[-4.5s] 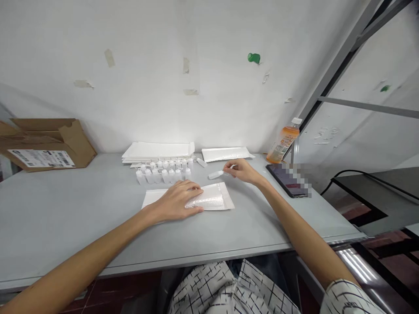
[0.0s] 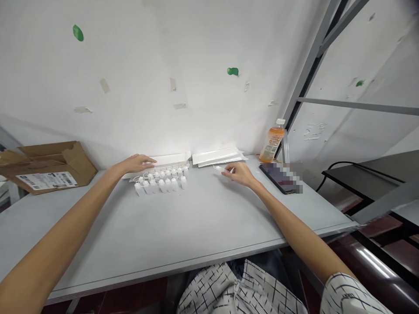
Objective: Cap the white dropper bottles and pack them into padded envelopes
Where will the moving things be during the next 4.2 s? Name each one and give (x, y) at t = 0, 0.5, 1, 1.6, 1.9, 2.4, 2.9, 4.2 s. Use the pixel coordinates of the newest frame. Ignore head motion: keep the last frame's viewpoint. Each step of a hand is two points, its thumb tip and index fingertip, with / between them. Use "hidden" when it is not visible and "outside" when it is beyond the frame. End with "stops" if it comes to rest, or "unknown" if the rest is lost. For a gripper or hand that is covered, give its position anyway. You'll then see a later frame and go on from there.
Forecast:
white padded envelope: (159, 160) (164, 131) (207, 199) (207, 200) (205, 202) (203, 200) (192, 202) (187, 203)
white dropper bottle: (221, 169) (232, 157) (248, 159) (235, 173) (234, 178) hidden hidden hidden
left hand: (155, 165)/(156, 163) (150, 142)/(152, 142) (200, 214)/(194, 213) (223, 211)/(214, 191) (222, 218)/(214, 194) (216, 208)/(215, 189) (205, 213)/(206, 192) (199, 213)/(201, 193)
right hand: (223, 173)/(225, 175) (233, 160)/(233, 160) (248, 163)/(247, 161) (234, 181)/(235, 178) (234, 185)/(233, 178) (230, 189)/(230, 189) (225, 196)/(220, 195) (220, 166)/(220, 168)

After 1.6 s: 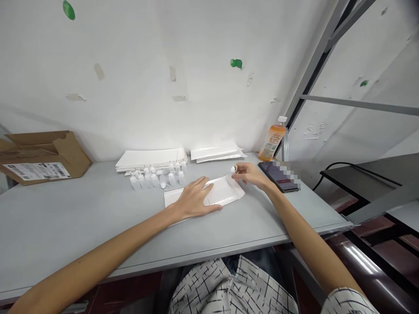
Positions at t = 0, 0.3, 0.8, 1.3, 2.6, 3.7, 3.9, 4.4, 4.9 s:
white padded envelope: (204, 195) (202, 198) (200, 196) (190, 197) (185, 198) (190, 178) (216, 163) (225, 139) (220, 146)
left hand: (220, 207)/(212, 187) (219, 214)/(212, 190) (213, 204)/(212, 185) (202, 209)/(203, 188) (196, 208)/(198, 189) (203, 184)/(199, 165) (226, 173)/(218, 153) (161, 143)/(164, 141) (146, 166)/(152, 157)
right hand: (233, 177)/(234, 174) (232, 182)/(232, 174) (228, 185)/(227, 185) (222, 192)/(217, 191) (219, 161)/(219, 163) (230, 156)/(228, 167) (223, 156)/(225, 168) (233, 134)/(236, 141) (207, 153)/(211, 159)

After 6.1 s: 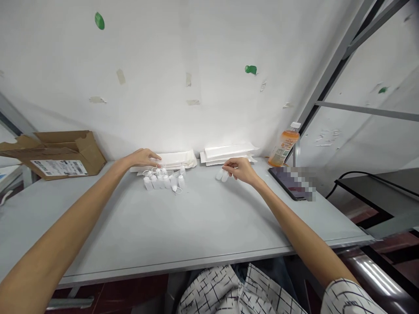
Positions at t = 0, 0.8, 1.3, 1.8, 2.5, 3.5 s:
white padded envelope: (164, 160) (222, 140) (227, 197) (217, 196) (212, 192) (213, 195)
pair of white dropper bottles: (223, 175) (253, 173) (251, 173) (253, 175) hidden hidden
left hand: (161, 166)/(161, 160) (199, 145)/(198, 152) (233, 210)/(220, 198) (228, 207)/(227, 188) (226, 196)/(225, 183) (226, 201)/(225, 189)
right hand: (221, 166)/(224, 170) (254, 164)/(256, 168) (254, 164)/(255, 168) (255, 163)/(257, 167) (238, 186)/(238, 191) (244, 186)/(246, 187)

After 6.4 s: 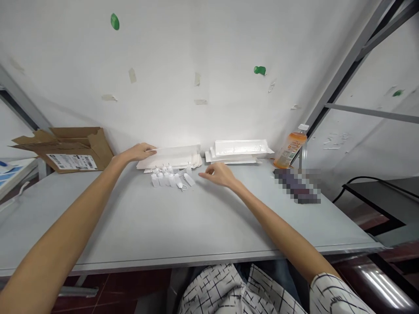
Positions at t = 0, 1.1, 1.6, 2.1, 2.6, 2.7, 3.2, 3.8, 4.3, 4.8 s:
white padded envelope: hidden (215, 202) (211, 198) (210, 196) (208, 195) (207, 195) (204, 199) (204, 197) (201, 191) (200, 187)
white dropper bottle: hidden (254, 175) (248, 183) (245, 190) hidden hidden hidden hidden hidden hidden
white dropper bottle: hidden (190, 171) (190, 171) (190, 171) (190, 171) (190, 171) (190, 171) (205, 165) (236, 179) hidden
right hand: (199, 174)/(208, 179) (254, 175)/(255, 170) (246, 187)/(248, 183) (246, 194)/(244, 192) (241, 192)/(236, 192) (242, 191)/(237, 192) (192, 166)/(190, 159) (209, 158)/(211, 161) (240, 173)/(242, 177) (236, 176)/(232, 175)

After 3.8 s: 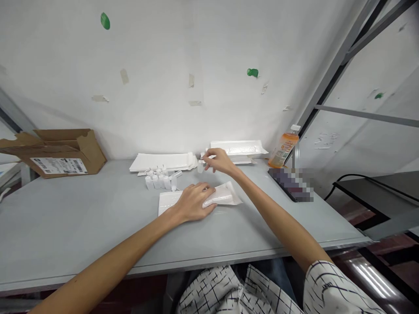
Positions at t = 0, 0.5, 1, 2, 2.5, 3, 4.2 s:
white padded envelope: (200, 198) (198, 192) (196, 189) (215, 175) (242, 167) (237, 170) (237, 170)
white padded envelope: (162, 161) (162, 161) (162, 161) (162, 161) (162, 161) (162, 161) (143, 133)
white dropper bottle: (200, 166) (231, 179) hidden hidden hidden hidden hidden
left hand: (214, 203)/(215, 193) (212, 192)/(212, 181) (212, 189)/(212, 177) (220, 192)/(214, 163) (218, 192)/(214, 168) (156, 144)/(158, 142) (129, 139)/(130, 137)
right hand: (204, 159)/(206, 162) (235, 173)/(238, 177) (232, 177)/(227, 176) (242, 159)/(245, 169) (266, 162)/(267, 164) (259, 170)/(261, 170) (175, 190)/(179, 172)

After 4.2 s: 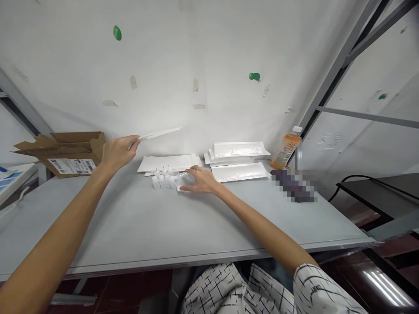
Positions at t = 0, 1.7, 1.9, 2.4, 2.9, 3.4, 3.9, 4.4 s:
white padded envelope: (151, 135) (231, 204) (222, 202) (215, 192) (213, 190) stops
white dropper bottle: (180, 183) (255, 177) (251, 180) (247, 179) (245, 179) hidden hidden hidden
left hand: (138, 141)/(138, 139) (239, 221)/(238, 198) (231, 213)/(231, 197) (224, 197)/(222, 185) (221, 195)/(219, 184) (222, 196)/(220, 184) (223, 196)/(220, 185) (222, 194)/(220, 181)
right hand: (180, 189)/(184, 173) (254, 174)/(257, 175) (249, 175)/(255, 175) (247, 176)/(247, 172) (245, 174)/(243, 175) (245, 179)/(250, 178) (242, 180)/(245, 178) (248, 177)/(243, 174)

